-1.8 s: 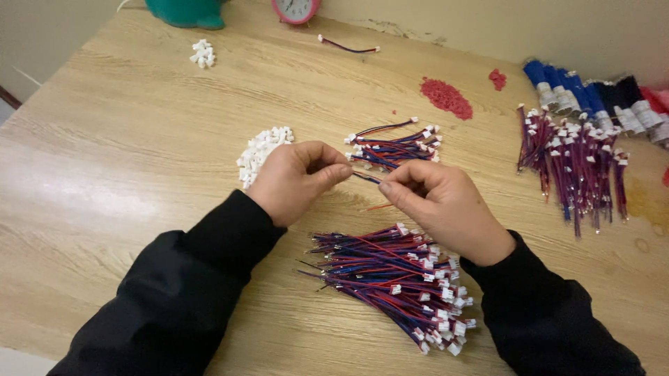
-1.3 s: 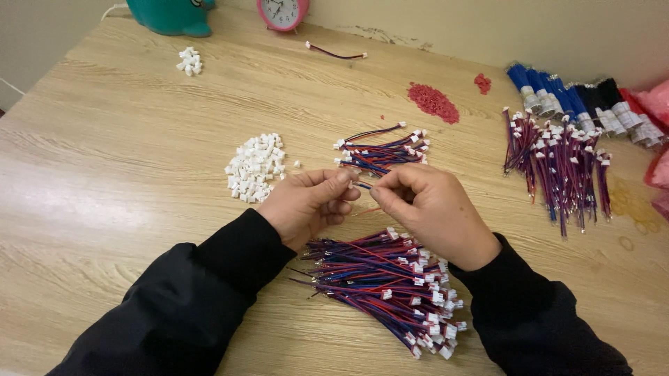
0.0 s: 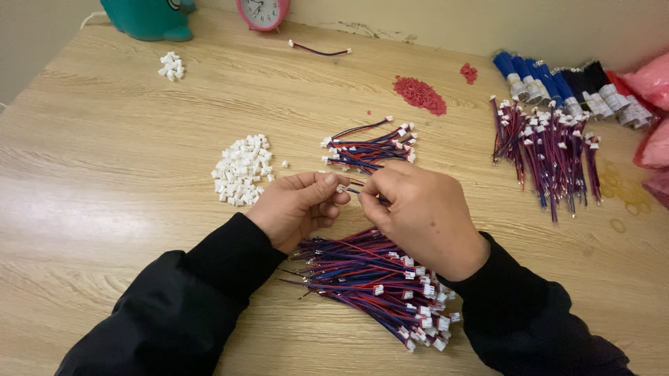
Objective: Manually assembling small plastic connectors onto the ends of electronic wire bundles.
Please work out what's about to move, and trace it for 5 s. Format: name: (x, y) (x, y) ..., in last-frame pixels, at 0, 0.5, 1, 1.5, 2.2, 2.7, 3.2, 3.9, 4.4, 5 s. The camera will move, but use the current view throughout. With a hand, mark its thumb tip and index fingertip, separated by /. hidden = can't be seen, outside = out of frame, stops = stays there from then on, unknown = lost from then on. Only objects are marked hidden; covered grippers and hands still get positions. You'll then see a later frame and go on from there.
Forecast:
left hand: (336, 176)/(344, 182) (338, 175)/(342, 183) (335, 175)/(343, 182) (339, 177)/(345, 183) (346, 183)/(349, 188) (328, 172)/(330, 169) (333, 176)/(334, 170) (336, 179)/(338, 173) (335, 179)/(338, 172) (336, 179)/(340, 167)
right hand: (365, 193)/(372, 201) (363, 194)/(375, 203) (364, 196)/(372, 203) (364, 196)/(371, 202) (362, 200)/(363, 204) (349, 210)/(343, 209) (359, 189)/(363, 198) stops

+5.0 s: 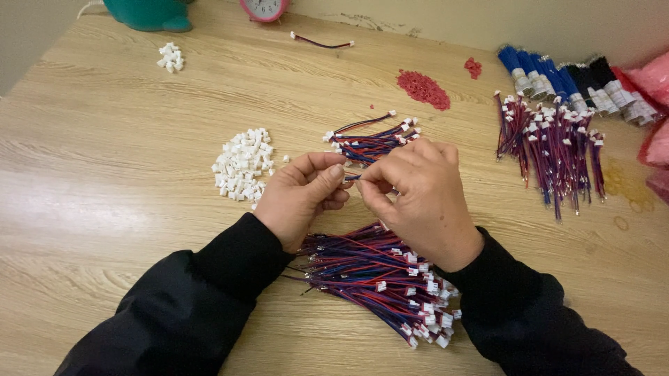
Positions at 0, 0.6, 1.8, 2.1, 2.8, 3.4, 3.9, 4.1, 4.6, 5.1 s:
red, blue and black wire harness: hidden hidden (368, 222) (383, 209) (349, 187) (340, 174) stops
left hand: (338, 171)/(341, 160) (349, 164)/(350, 158) (363, 233)/(360, 208) (379, 215)/(381, 207) (333, 189)/(338, 185) (324, 173)/(326, 173) (324, 165)/(326, 166) (331, 174)/(327, 169) (323, 165)/(324, 167) (324, 173)/(326, 175)
right hand: (362, 180)/(367, 189) (360, 176)/(365, 182) (381, 225)/(388, 217) (388, 206)/(383, 202) (353, 190)/(353, 192) (353, 182)/(346, 185) (344, 177)/(338, 179) (342, 173)/(338, 177) (342, 170)/(338, 172) (342, 176)/(340, 178)

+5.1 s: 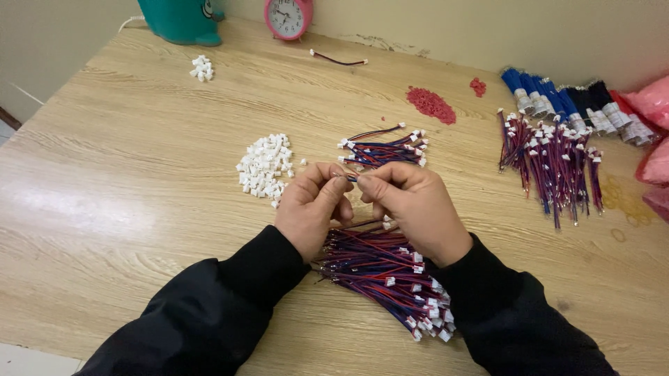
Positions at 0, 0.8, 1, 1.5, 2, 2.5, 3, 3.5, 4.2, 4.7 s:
red, blue and black wire harness: (355, 179) (351, 179) (348, 185) (346, 182) (349, 185) (351, 194) (352, 200) stops
left hand: (343, 177)/(345, 179) (340, 176)/(336, 175) (338, 179)/(338, 175) (332, 178)/(334, 172) (340, 181)/(341, 177) (301, 191)/(299, 181) (328, 185)/(328, 178) (328, 185)/(332, 176) (334, 192)/(336, 181) (335, 193)/(337, 181)
right hand: (361, 180)/(359, 182) (357, 179)/(349, 169) (354, 180)/(346, 178) (355, 180)/(344, 177) (357, 188)/(350, 189) (359, 196)/(361, 207) (361, 201)/(358, 204) (360, 198)/(363, 201) stops

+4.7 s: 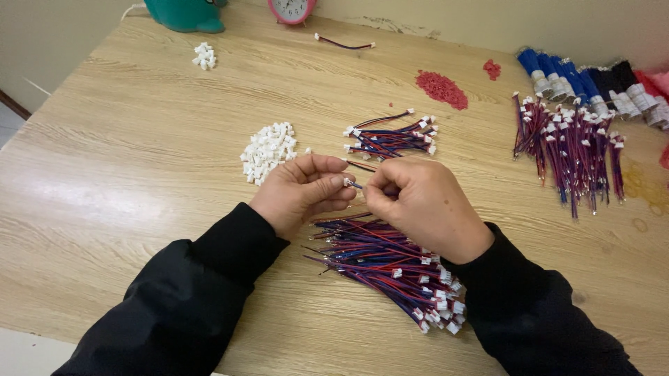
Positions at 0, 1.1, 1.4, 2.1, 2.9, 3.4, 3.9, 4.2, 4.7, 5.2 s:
right hand: (367, 190)/(373, 194) (365, 184)/(366, 189) (366, 186)/(367, 189) (363, 183)/(362, 188) (366, 180)/(365, 186) (367, 178)/(364, 184) (366, 182)/(365, 187) (365, 183)/(363, 182) stops

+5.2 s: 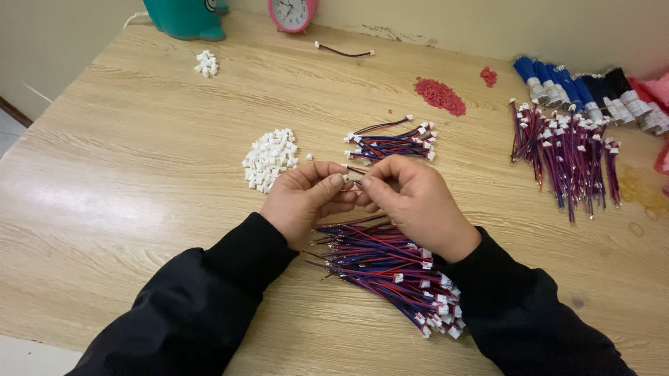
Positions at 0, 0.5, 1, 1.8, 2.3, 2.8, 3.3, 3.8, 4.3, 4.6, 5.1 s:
right hand: (364, 181)/(364, 184) (362, 182)/(364, 183) (363, 185)/(364, 187) (368, 182)/(371, 185) (367, 182)/(363, 186) (361, 184)/(354, 180) (360, 195)/(357, 199) (367, 181)/(373, 187) stops

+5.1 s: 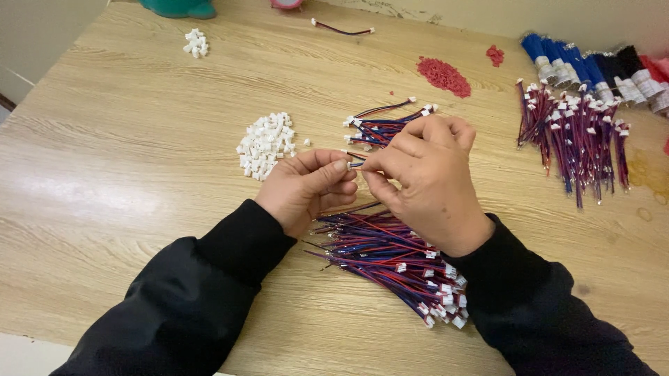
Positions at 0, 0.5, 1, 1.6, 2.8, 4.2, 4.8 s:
red, blue and black wire harness: (360, 166) (359, 167) (360, 165) (371, 146) hidden hidden hidden
small bunch of wires with connectors on both ends: (386, 125) (386, 125) (386, 125) (386, 125) (386, 125) (409, 124) (403, 130)
eyeglasses: hidden hidden hidden hidden hidden (641, 265) (615, 199)
left hand: (343, 167)/(345, 161) (348, 169)/(350, 165) (348, 165)/(349, 161) (349, 142)/(348, 136) outside/(231, 361) (404, 175)/(413, 126) (389, 151)/(393, 137)
right hand: (366, 165)/(368, 173) (359, 170)/(364, 172) (361, 171)/(364, 173) (387, 152)/(380, 149) outside/(451, 353) (631, 287)/(661, 261) (387, 87)/(391, 85)

